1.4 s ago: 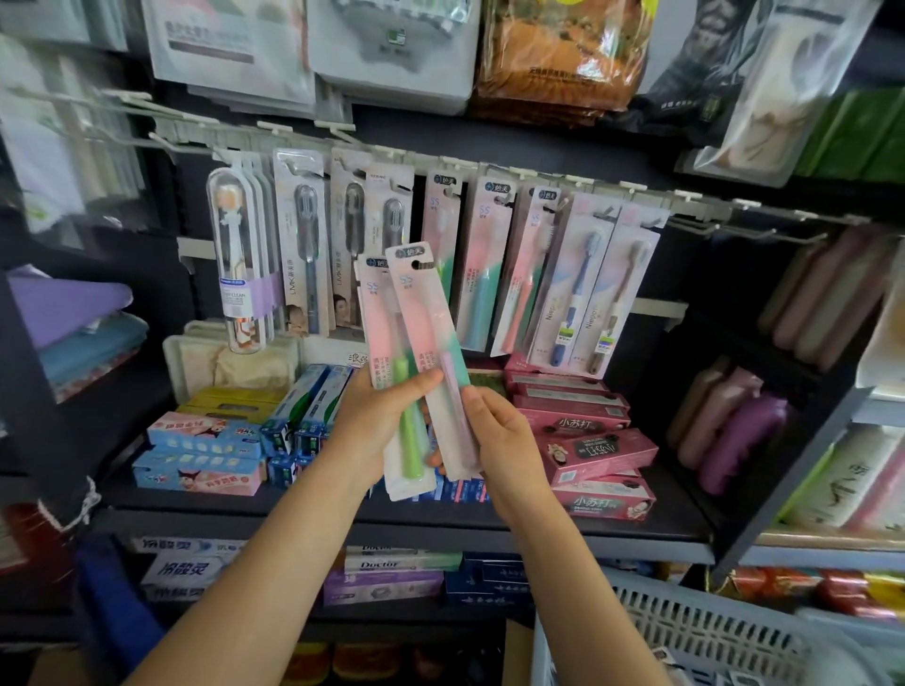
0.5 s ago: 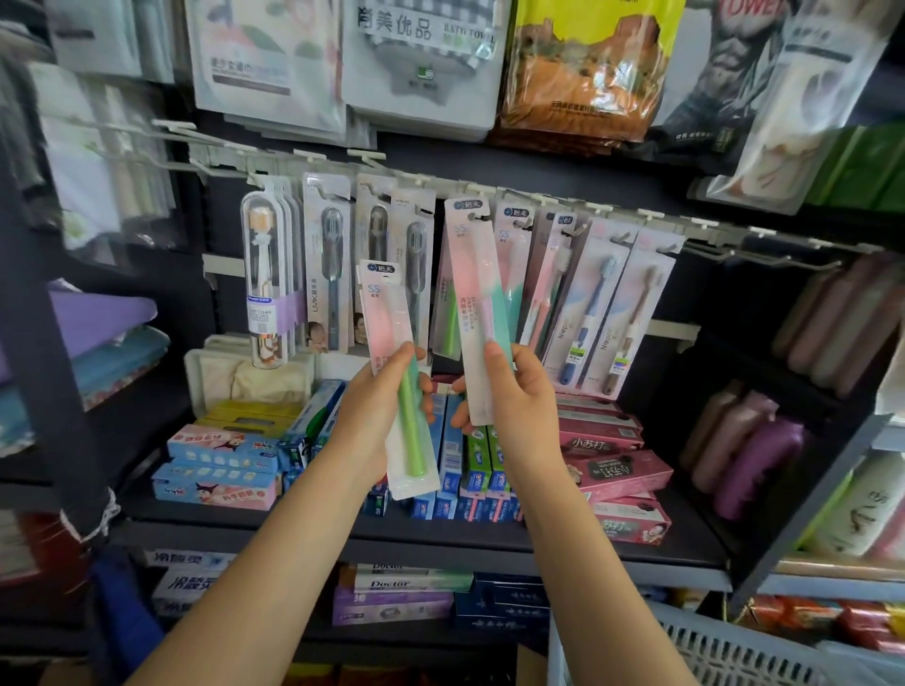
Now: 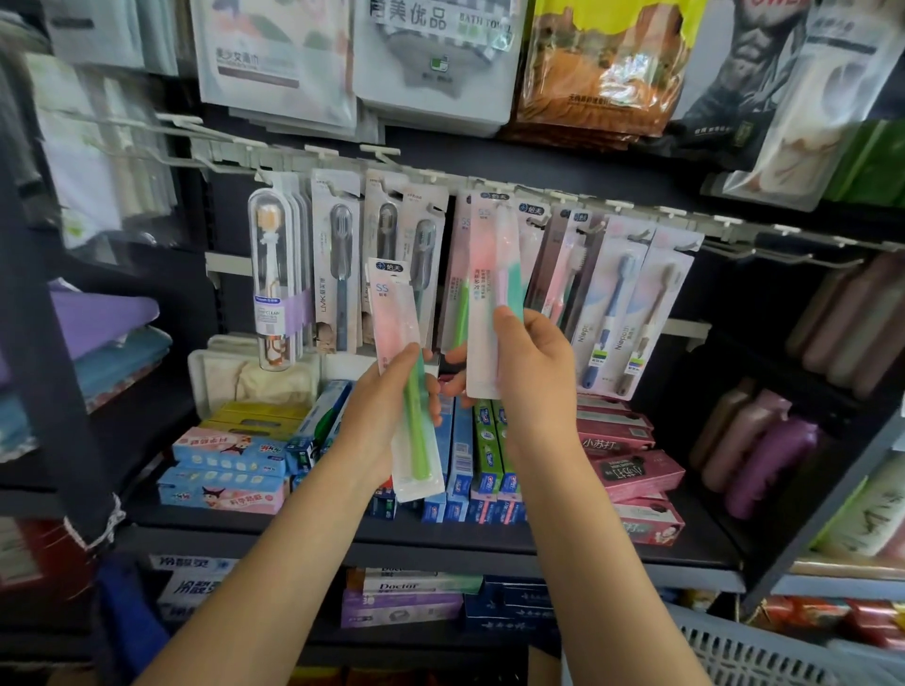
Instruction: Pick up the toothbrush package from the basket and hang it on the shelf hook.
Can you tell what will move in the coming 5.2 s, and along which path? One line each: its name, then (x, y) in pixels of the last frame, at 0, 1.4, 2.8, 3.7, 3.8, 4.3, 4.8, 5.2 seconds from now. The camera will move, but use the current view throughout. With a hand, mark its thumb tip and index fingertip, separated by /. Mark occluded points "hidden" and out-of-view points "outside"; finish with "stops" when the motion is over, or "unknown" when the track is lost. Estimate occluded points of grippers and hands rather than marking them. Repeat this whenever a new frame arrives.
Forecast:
lavender toothbrush in pink-teal package: (495, 290) (473, 281) stops
green toothbrush in pink-teal package: (406, 379) (418, 382) (555, 305) (524, 293) stops
green toothbrush in pink-teal package: hidden (385, 398) (472, 399) (451, 413) (462, 417) (564, 371) (619, 328) (617, 323)
left hand: (418, 344)/(439, 356) (423, 372)/(418, 369) (482, 354)/(494, 372) (459, 366)/(478, 392) (471, 378)/(475, 393) (549, 384)/(550, 382) (612, 347)/(614, 346) (609, 347)/(606, 340)
right hand: (502, 310)/(489, 319) (415, 427)/(421, 439) (572, 338)/(555, 332) (518, 376)/(507, 402) (511, 385)/(502, 410) (561, 412)/(549, 406) (640, 349)/(629, 343) (638, 351)/(626, 346)

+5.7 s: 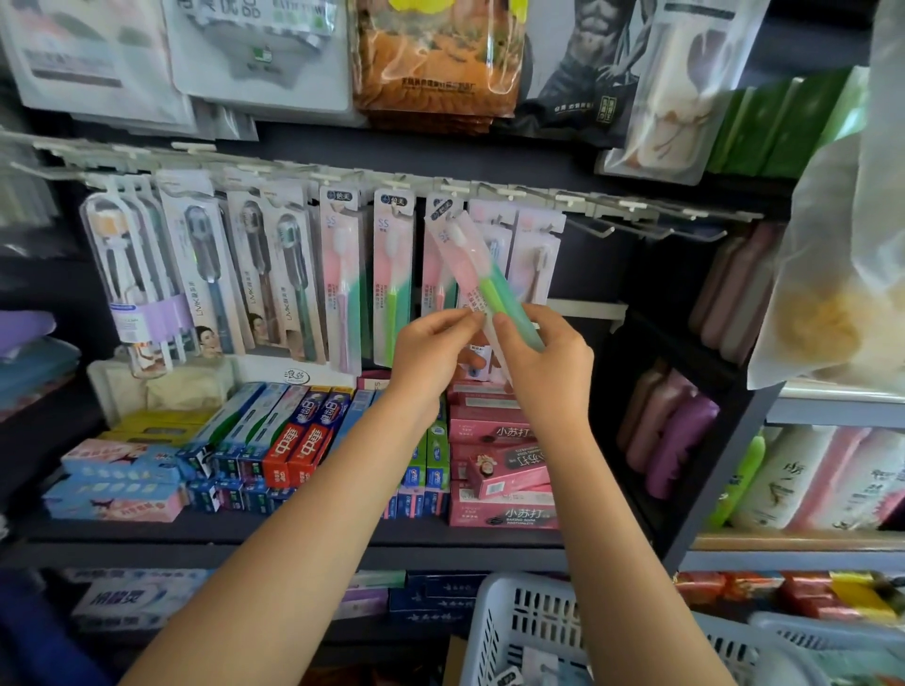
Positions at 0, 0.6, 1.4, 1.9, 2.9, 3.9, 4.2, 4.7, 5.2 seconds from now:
green toothbrush in pink-teal package: (484, 290) (446, 295) (435, 293) stops
green toothbrush in pink-teal package: hidden hidden outside outside outside (527, 682) outside outside outside
left hand: (481, 314)/(485, 313) (439, 371)/(439, 374) (450, 492)/(450, 495) outside/(464, 640) outside/(462, 652) (491, 679)/(486, 668) outside outside outside
right hand: (504, 313)/(504, 315) (453, 391)/(439, 405) (480, 481)/(472, 499) outside outside outside outside outside outside

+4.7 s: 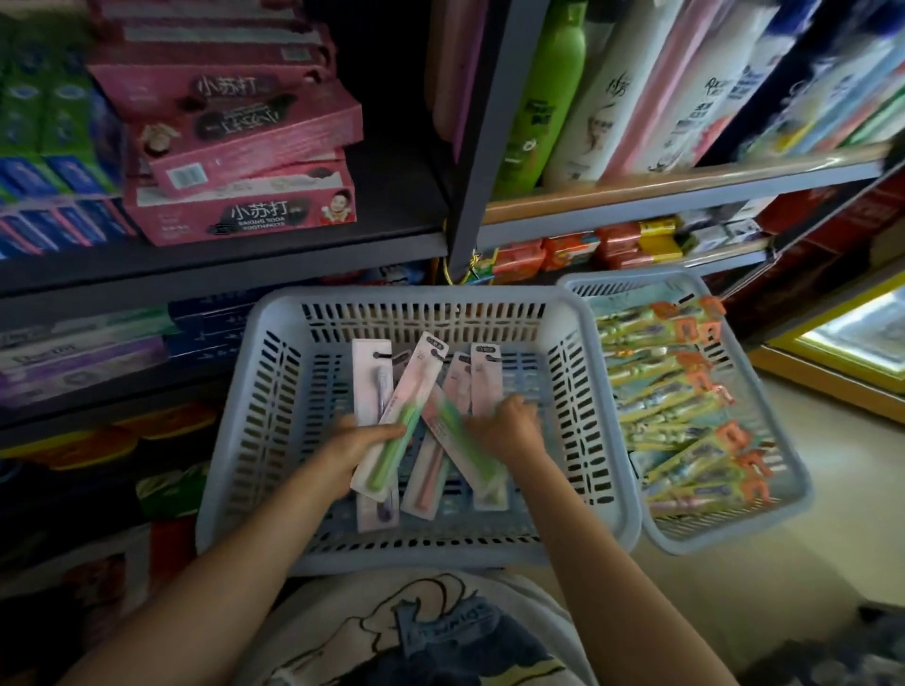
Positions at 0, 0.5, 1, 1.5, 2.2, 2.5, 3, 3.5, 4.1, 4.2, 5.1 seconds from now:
green toothbrush in pink-teal package: (402, 416) (415, 416) (436, 412) (441, 382) outside hidden hidden hidden hidden hidden hidden
green toothbrush in pink-teal package: (488, 417) (470, 412) (462, 445) (449, 437) (131, 339) outside outside hidden outside outside outside
green toothbrush in pink-teal package: (461, 436) (446, 453) (443, 447) (428, 418) (40, 314) outside outside outside outside outside outside
blue toothbrush in pale pink package: (375, 431) (395, 424) (419, 430) (412, 404) outside hidden hidden hidden hidden hidden hidden
pink toothbrush in pink-teal package: (437, 441) (432, 445) hidden hidden outside hidden hidden hidden hidden hidden hidden
left hand: (403, 433)/(401, 427) (433, 426)/(409, 423) (439, 427)/(440, 420) (433, 397)/(437, 408) (22, 322)/(74, 281) outside outside unknown
right hand: (463, 415)/(515, 400) (433, 424)/(469, 426) (445, 424)/(456, 432) (435, 405)/(444, 403) (68, 327)/(78, 307) outside unknown

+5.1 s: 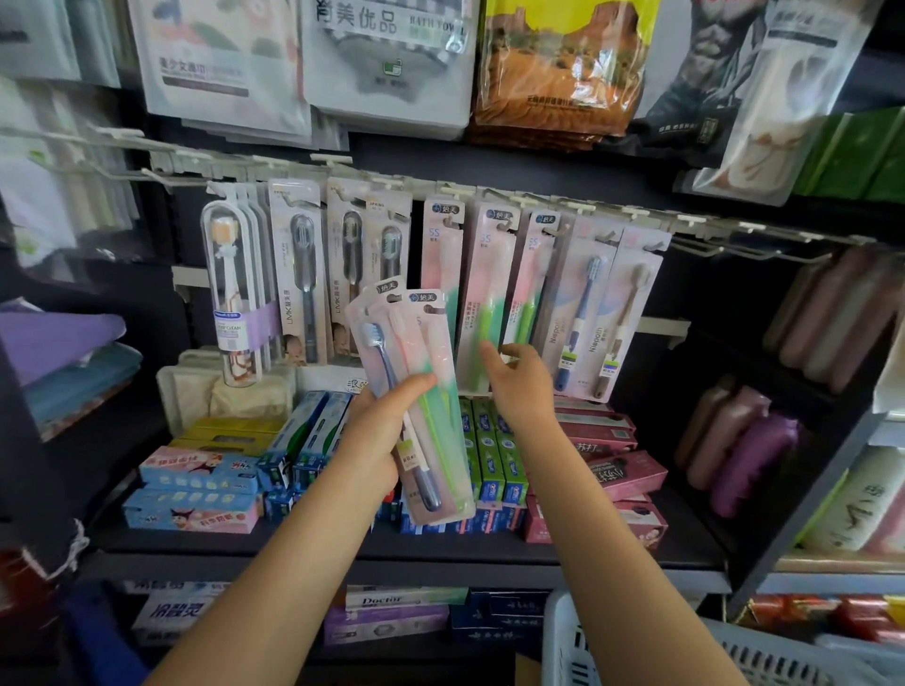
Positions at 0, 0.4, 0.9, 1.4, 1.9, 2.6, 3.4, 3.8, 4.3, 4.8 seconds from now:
green toothbrush in pink-teal package: (444, 396) (487, 397) (552, 341) (553, 317) (534, 303) (535, 288) stops
green toothbrush in pink-teal package: (423, 399) (463, 396) (475, 374) (484, 367) (475, 387) (463, 387) (462, 308) (444, 306) (436, 285) (436, 285)
blue toothbrush in pale pink package: (400, 407) (435, 405) (452, 390) (463, 384) (453, 400) (419, 408) (377, 393) (364, 396) (366, 400) (396, 405)
left hand: (438, 376)/(421, 361) (477, 380)/(465, 360) (490, 366)/(480, 352) (506, 359)/(488, 348) (496, 376)/(477, 362) (456, 381)/(447, 368) (408, 365)/(403, 354) (395, 368)/(390, 358) (366, 358)/(378, 364) (394, 375)/(389, 365)
right hand: (483, 336)/(494, 347) (479, 399)/(481, 403) (558, 335)/(552, 323) (563, 317)/(555, 347) (533, 358)/(538, 380) (471, 407)/(468, 413) (469, 332)/(463, 333) (437, 365)/(426, 393) (431, 363)/(429, 385) (395, 425)/(401, 432)

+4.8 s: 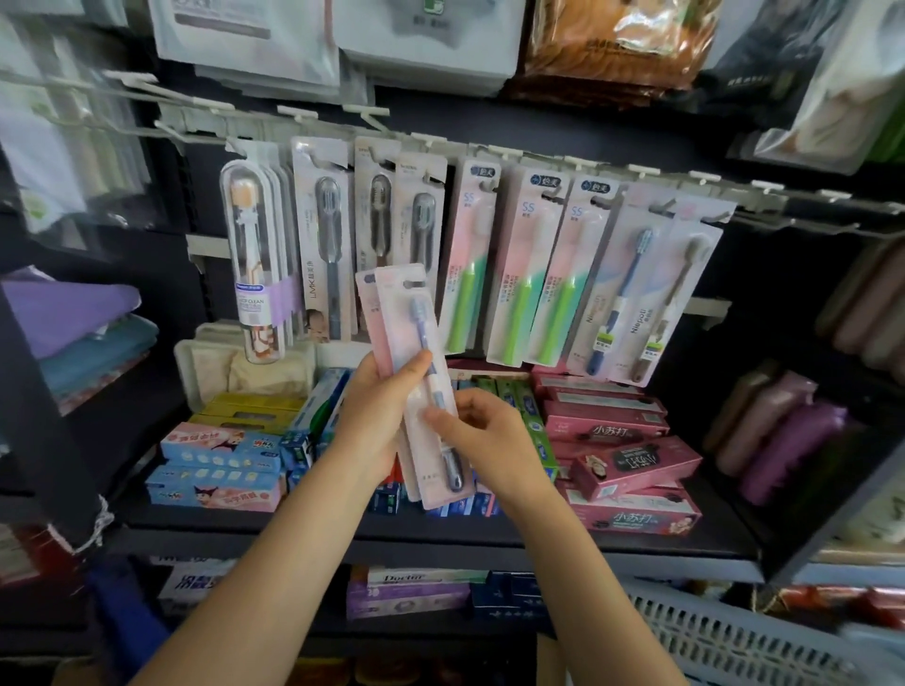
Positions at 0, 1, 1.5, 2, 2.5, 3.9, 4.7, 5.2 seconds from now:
blue toothbrush in pale pink package: (427, 386) (666, 326) (680, 314) (705, 311) (699, 299) (625, 272) stops
pink toothbrush in pink-teal package: (389, 375) (569, 380) (565, 384) (567, 382) (574, 378) (597, 345) (620, 298) (604, 300)
left hand: (427, 354)/(420, 343) (604, 350)/(603, 343) (601, 352)/(600, 342) (606, 350)/(602, 338) (617, 349)/(616, 337) (609, 342)/(608, 344) (635, 306)/(642, 318) (607, 360)/(607, 364)
right hand: (429, 408)/(435, 415) (688, 373)/(671, 369) (706, 354)/(691, 355) (736, 332)/(715, 345) (732, 314)/(702, 344) (612, 403)/(597, 404) (664, 345)/(625, 356) (634, 377)/(605, 398)

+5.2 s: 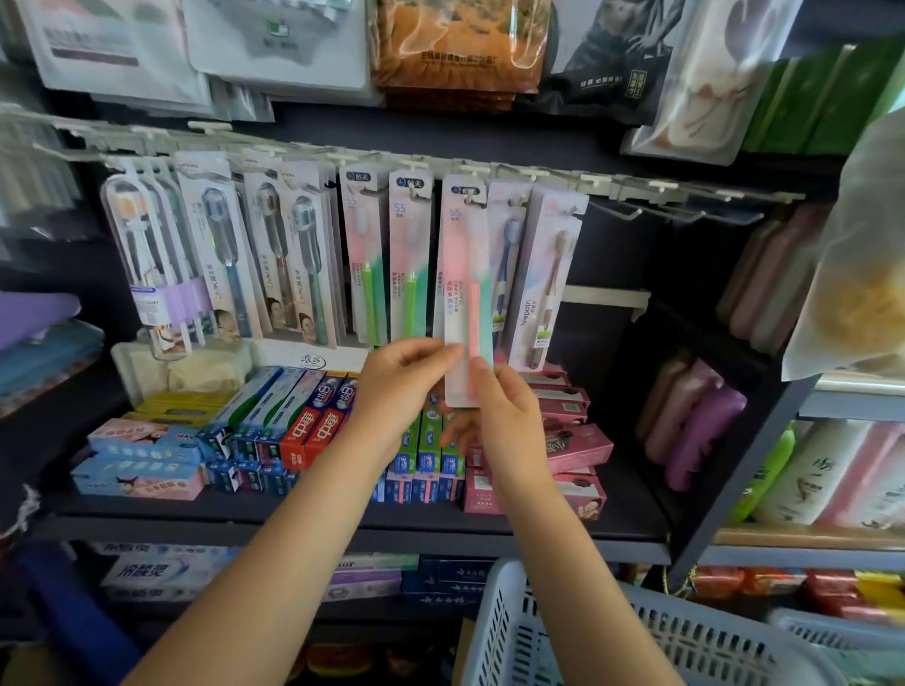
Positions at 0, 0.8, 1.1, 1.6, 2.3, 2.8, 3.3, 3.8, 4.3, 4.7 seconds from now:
pink toothbrush in pink-teal package: (467, 291) (460, 263) (460, 263) hidden hidden hidden hidden hidden hidden hidden
left hand: (456, 346)/(458, 350) (432, 389)/(435, 399) (524, 587)/(524, 596) outside outside outside outside outside outside outside
right hand: (476, 361)/(457, 381) (459, 400)/(456, 417) (536, 620)/(547, 618) outside outside outside outside outside outside outside

